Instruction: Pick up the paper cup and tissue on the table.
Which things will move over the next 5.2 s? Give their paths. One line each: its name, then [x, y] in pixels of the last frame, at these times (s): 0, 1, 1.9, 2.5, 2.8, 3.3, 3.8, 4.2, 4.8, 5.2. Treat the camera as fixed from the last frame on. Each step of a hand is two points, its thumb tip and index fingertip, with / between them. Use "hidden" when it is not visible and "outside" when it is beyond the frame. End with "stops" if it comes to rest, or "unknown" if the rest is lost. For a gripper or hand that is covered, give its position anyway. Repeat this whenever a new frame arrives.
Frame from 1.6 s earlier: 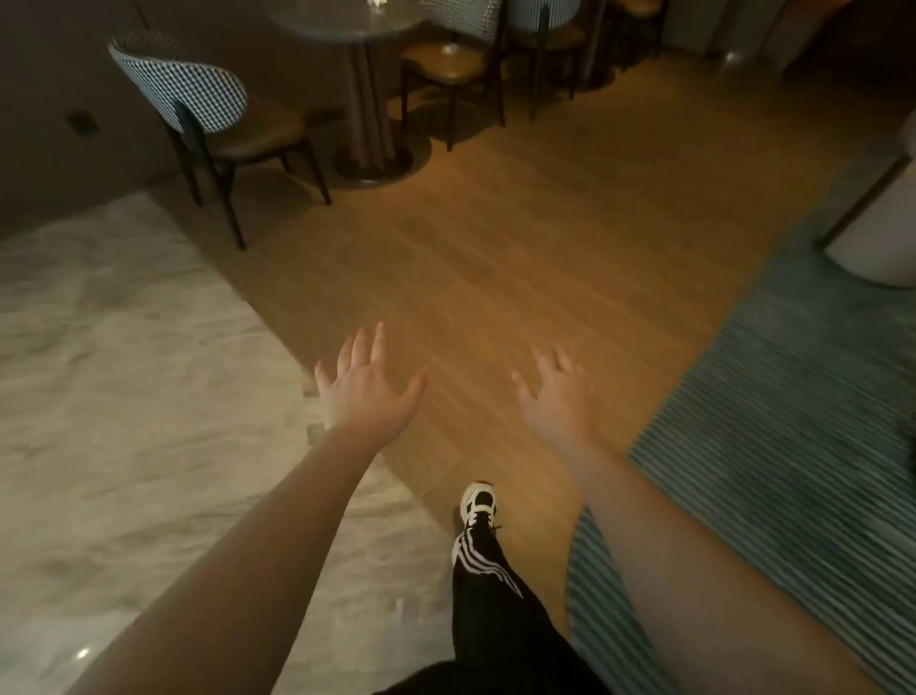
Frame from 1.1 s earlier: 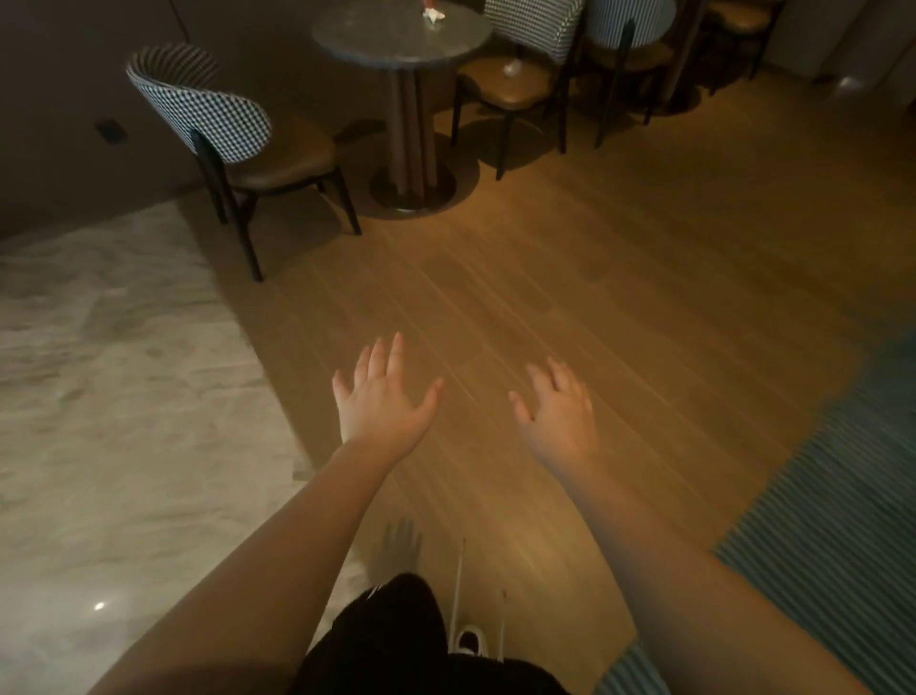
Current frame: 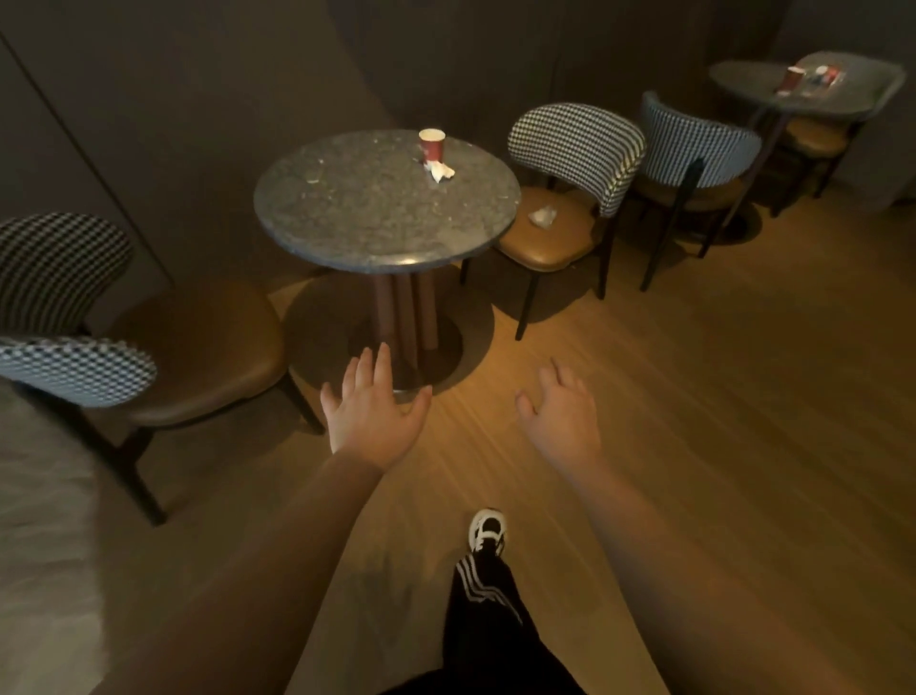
red paper cup: [432, 145] [432, 145] [413, 143] [430, 139] [490, 143] [539, 164] [526, 201] [521, 207] [574, 139] [644, 137]
crumpled white tissue: [439, 171] [439, 171] [436, 173] [458, 181] [513, 172] [560, 193] [543, 216] [537, 227] hidden hidden
crumpled clear plastic wrapper: [542, 216] [542, 216] [542, 216] [542, 216] [542, 216] [542, 216] [541, 217] [533, 226] [603, 141] [678, 158]
left hand: [424, 382]/[385, 338] [434, 162]/[406, 149] [426, 147]/[402, 136] [441, 145]/[419, 130] [500, 148]/[483, 136] [549, 168]/[528, 157] [538, 204]/[518, 196] [533, 212]/[514, 202] [583, 145]/[565, 133] [653, 141]/[638, 128]
right hand: [520, 389]/[538, 360] [468, 172]/[474, 166] [433, 180]/[433, 162] [469, 181]/[457, 176] [524, 172]/[514, 169] [570, 194]/[560, 189] [543, 221]/[537, 212] [538, 232]/[531, 225] [604, 151]/[602, 139] [677, 165]/[683, 155]

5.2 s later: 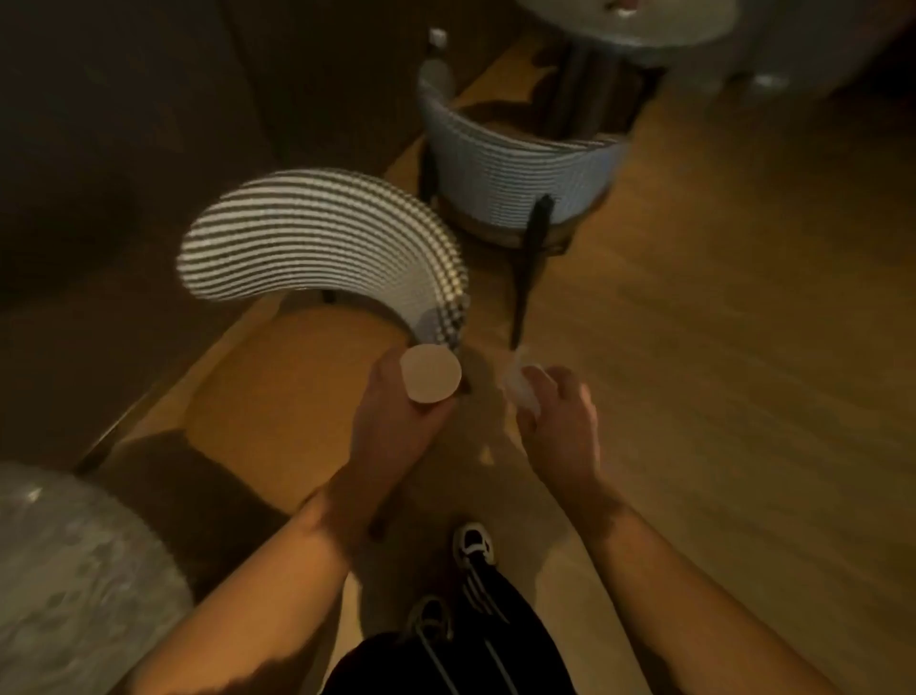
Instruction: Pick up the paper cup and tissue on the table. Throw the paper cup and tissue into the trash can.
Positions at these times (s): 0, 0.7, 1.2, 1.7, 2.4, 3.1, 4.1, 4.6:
red paper cup: [429, 374] outside hidden hidden hidden hidden hidden hidden
crumpled clear plastic wrapper: [521, 384] outside hidden hidden hidden hidden hidden hidden
left hand: [458, 396]/[407, 345] outside unknown
right hand: [527, 412]/[527, 371] outside unknown

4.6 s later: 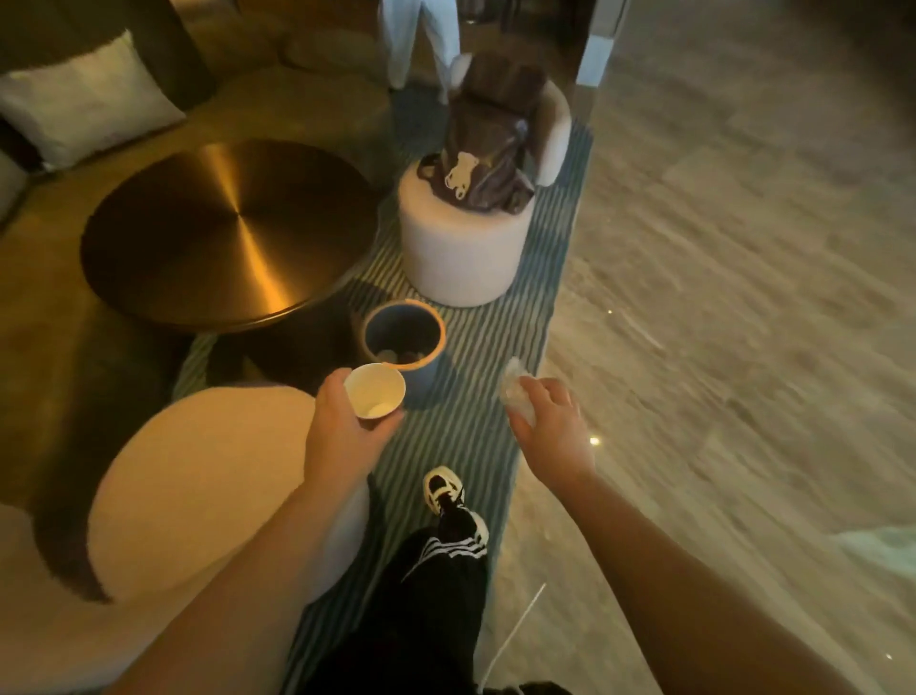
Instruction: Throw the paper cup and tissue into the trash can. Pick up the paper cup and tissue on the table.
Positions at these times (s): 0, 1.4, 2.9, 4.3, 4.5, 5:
red paper cup: [375, 391] [412, 321] hidden hidden hidden hidden
crumpled clear plastic wrapper: [514, 388] [437, 286] hidden hidden hidden hidden
left hand: [404, 411]/[358, 372] [427, 318]/[393, 325] [432, 358]/[413, 419] unknown
right hand: [512, 407]/[520, 378] [445, 292]/[434, 284] [405, 319]/[369, 326] outside unknown

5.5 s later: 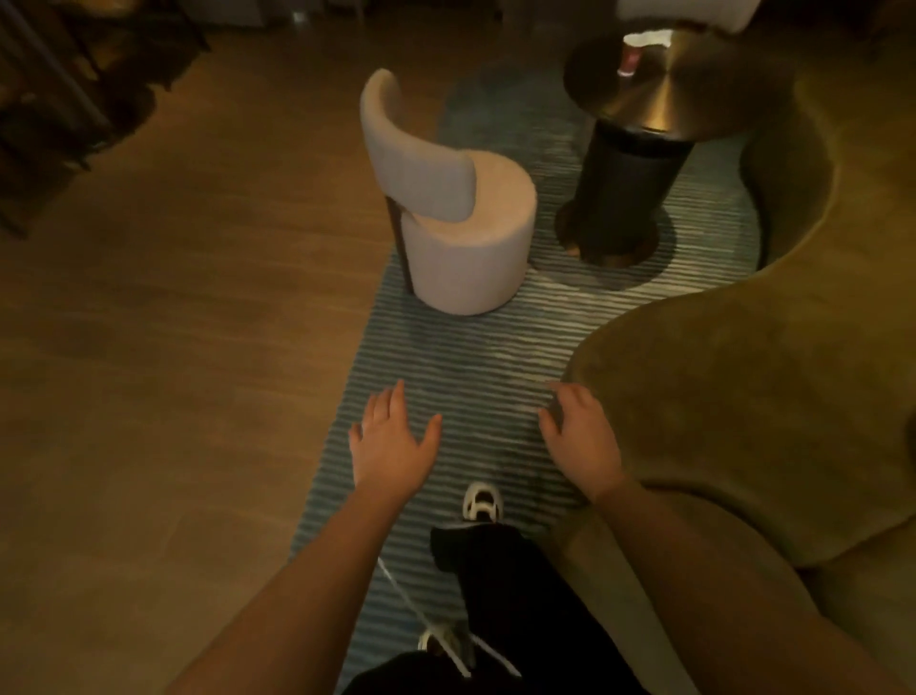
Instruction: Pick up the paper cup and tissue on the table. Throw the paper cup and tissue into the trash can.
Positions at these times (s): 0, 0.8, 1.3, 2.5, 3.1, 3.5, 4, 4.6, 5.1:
red paper cup: [631, 54] [631, 54] [631, 54] [619, 44] [616, 40] [591, 26] [516, 9] [414, 141] [348, 398]
flat white tissue: [657, 37] [657, 37] [657, 37] [641, 44] [631, 62] [620, 42] [550, 12] [411, 94] [262, 307]
left hand: [436, 411]/[398, 376] [568, 106]/[546, 91] [613, 38]/[591, 26] [635, 40]/[619, 31] [630, 40]/[609, 27] [607, 24]/[581, 12] [535, 7]/outside [431, 114]/[402, 128] [342, 349]/[341, 405]
right hand: [542, 410]/[548, 384] [630, 125]/[639, 120] [654, 52]/[661, 48] [643, 35]/[645, 28] [640, 52]/[635, 44] [630, 28]/[625, 29] outside/[552, 5] [415, 93]/[412, 104] [263, 308]/[265, 319]

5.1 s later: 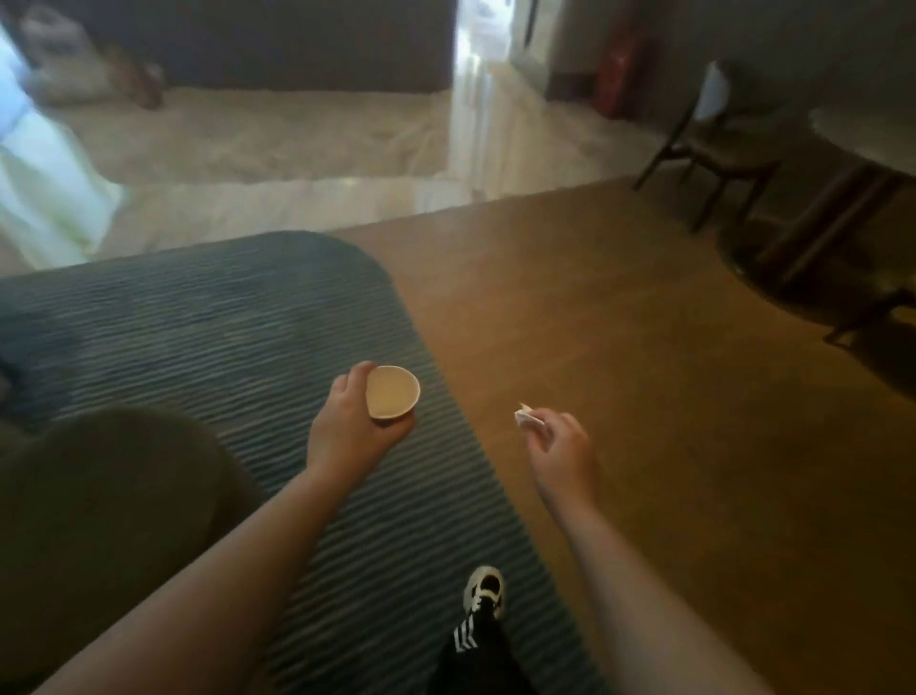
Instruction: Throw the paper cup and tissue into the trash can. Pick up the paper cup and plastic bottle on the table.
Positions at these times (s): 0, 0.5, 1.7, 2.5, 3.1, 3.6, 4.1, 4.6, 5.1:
red paper cup: [391, 393] [311, 267] outside outside outside outside outside hidden hidden
flat white tissue: [528, 417] [410, 226] outside outside outside outside outside hidden hidden
left hand: [416, 413]/[374, 362] [336, 274]/[287, 256] outside outside outside outside outside outside outside
right hand: [523, 414]/[521, 417] [413, 256]/[410, 261] [12, 70]/[17, 79] outside outside outside outside outside outside

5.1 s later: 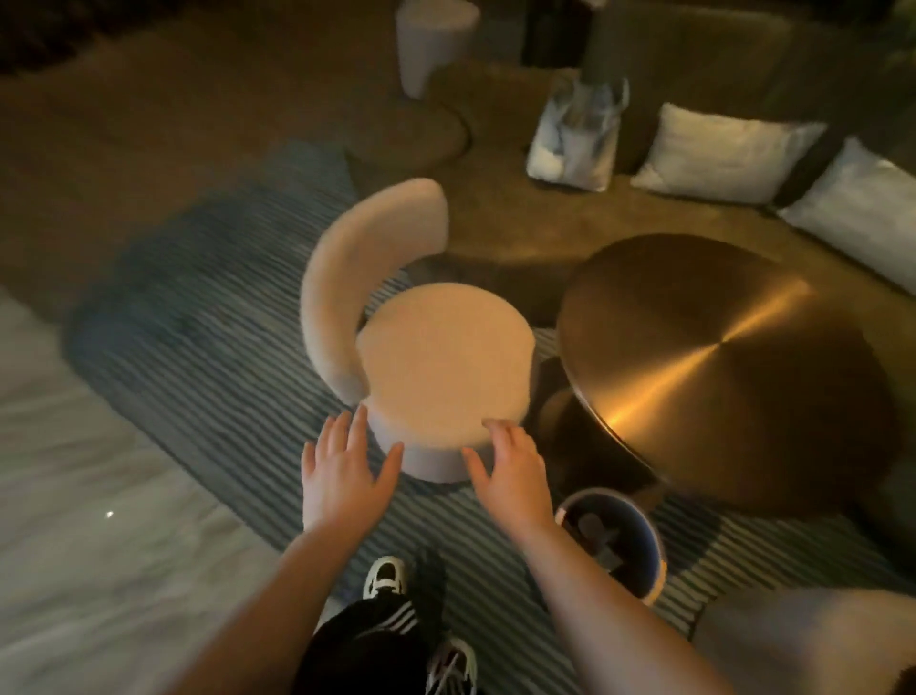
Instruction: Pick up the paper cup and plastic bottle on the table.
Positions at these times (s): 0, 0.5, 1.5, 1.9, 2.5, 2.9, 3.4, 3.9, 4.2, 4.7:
left hand: [398, 438]/[357, 400] [174, 397]/[126, 381] [144, 63]/[125, 58] outside outside outside outside outside outside outside
right hand: [467, 444]/[483, 417] [256, 367]/[275, 346] [197, 66]/[210, 67] outside/[227, 1] outside outside outside outside outside outside

